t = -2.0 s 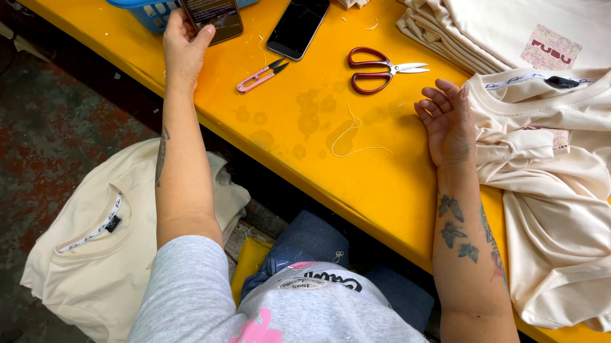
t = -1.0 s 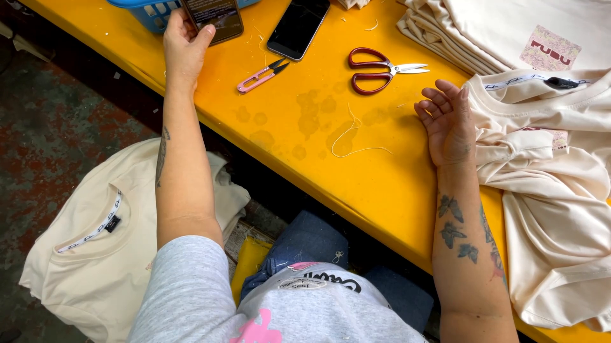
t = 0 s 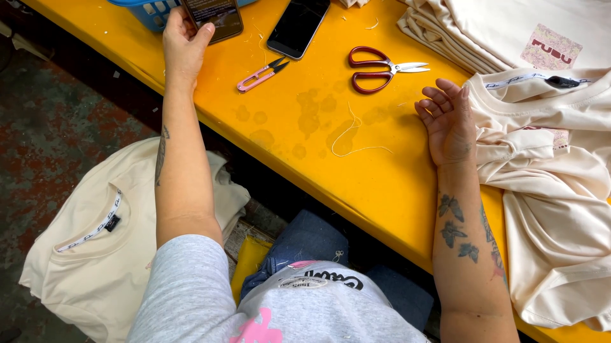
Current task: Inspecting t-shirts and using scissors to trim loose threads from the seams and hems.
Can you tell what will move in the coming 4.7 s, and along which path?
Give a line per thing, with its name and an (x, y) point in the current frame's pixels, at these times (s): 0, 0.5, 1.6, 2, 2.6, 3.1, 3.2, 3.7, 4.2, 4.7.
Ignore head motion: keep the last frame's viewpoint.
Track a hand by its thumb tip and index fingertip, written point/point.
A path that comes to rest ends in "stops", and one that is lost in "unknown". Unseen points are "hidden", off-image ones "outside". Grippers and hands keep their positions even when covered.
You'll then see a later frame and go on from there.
left hand: (211, 25)/(199, 8) (211, 25)/(200, 8) (210, 25)/(200, 8) (211, 25)/(200, 9) (199, 17)/(198, 8) (209, 26)/(199, 8) (208, 25)/(200, 7) (210, 25)/(201, 9) (203, 20)/(199, 8) (210, 25)/(200, 8)

